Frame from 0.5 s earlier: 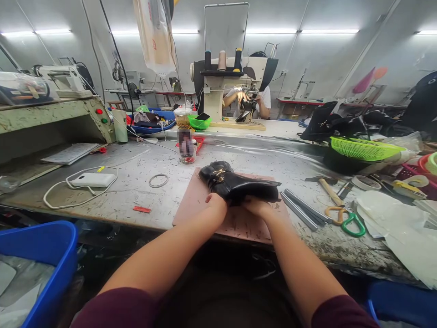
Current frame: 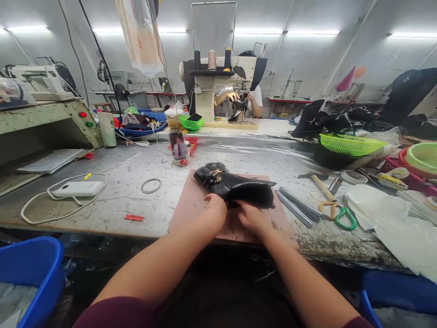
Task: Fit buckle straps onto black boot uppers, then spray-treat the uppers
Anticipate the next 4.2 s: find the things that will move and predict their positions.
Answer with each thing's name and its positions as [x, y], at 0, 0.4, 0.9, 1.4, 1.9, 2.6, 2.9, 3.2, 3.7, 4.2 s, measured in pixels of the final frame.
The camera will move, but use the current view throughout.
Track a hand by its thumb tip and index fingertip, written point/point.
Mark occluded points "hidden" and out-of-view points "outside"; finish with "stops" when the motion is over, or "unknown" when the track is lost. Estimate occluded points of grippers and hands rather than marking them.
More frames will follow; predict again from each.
black boot upper with gold buckle strap: [230, 186] [229, 188] [229, 185] [231, 186] [224, 185] [210, 193] [210, 191] [212, 191] stops
right hand: [239, 212]/[231, 199] [239, 220]/[236, 204] [246, 196]/[243, 186] [240, 194]/[232, 188] [232, 214]/[227, 208] [236, 228]/[230, 223] [236, 226]/[230, 222] [236, 221]/[236, 222] [238, 221]/[238, 219] [244, 223]/[236, 216]

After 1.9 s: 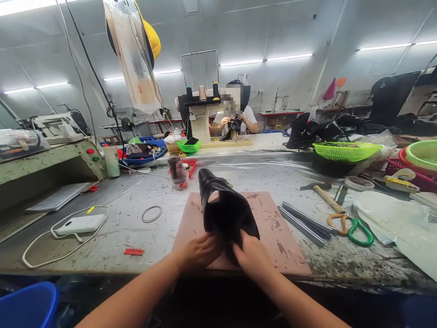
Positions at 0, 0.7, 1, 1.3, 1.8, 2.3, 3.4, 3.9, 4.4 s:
black boot upper with gold buckle strap: [224, 208] [211, 217] [211, 215] [213, 214] [216, 214] [215, 214] [219, 215] [228, 209] [230, 210]
left hand: [215, 250]/[221, 248] [216, 261]/[218, 252] [225, 249]/[222, 247] [222, 253]/[220, 244] [222, 254]/[219, 248] [243, 281]/[241, 253] [227, 262]/[231, 257] [224, 253]/[223, 253] [212, 234]/[217, 228]
right hand: [234, 239]/[230, 233] [241, 255]/[235, 250] [241, 252]/[235, 248] [240, 247]/[241, 248] [243, 246]/[243, 244] [249, 249]/[241, 240] unknown

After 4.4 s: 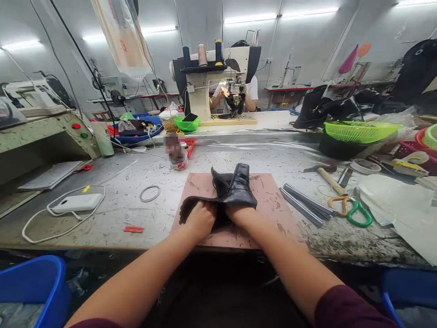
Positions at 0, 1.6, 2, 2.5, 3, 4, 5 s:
black boot upper with gold buckle strap: [229, 191] [225, 189] [228, 191] [228, 190] [226, 199] [236, 201] [254, 200]
left hand: [210, 214]/[215, 209] [211, 209]/[212, 210] [212, 216]/[217, 210] [211, 220]/[219, 214] [204, 227]/[211, 222] [234, 243]/[234, 230] [256, 240]/[250, 227]

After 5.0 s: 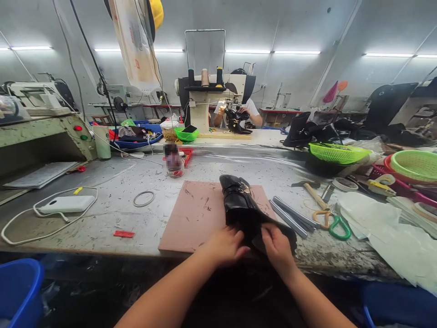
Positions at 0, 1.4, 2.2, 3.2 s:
left hand: [246, 249]/[241, 237] [249, 231]/[248, 216] [261, 248]/[257, 249] [257, 262]/[265, 245]
right hand: [262, 229]/[255, 227] [275, 281]/[256, 275] [271, 244]/[266, 247] [275, 256]/[264, 250]

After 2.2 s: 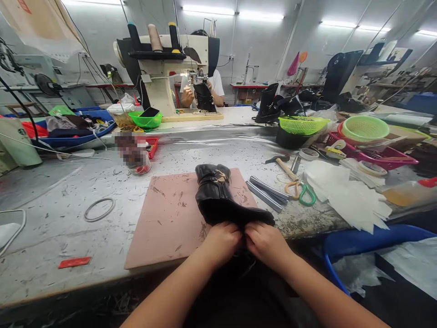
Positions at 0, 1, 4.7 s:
left hand: [242, 238]/[238, 240] [239, 254]/[245, 234] unknown
right hand: [251, 233]/[246, 237] [256, 245]/[244, 241] unknown

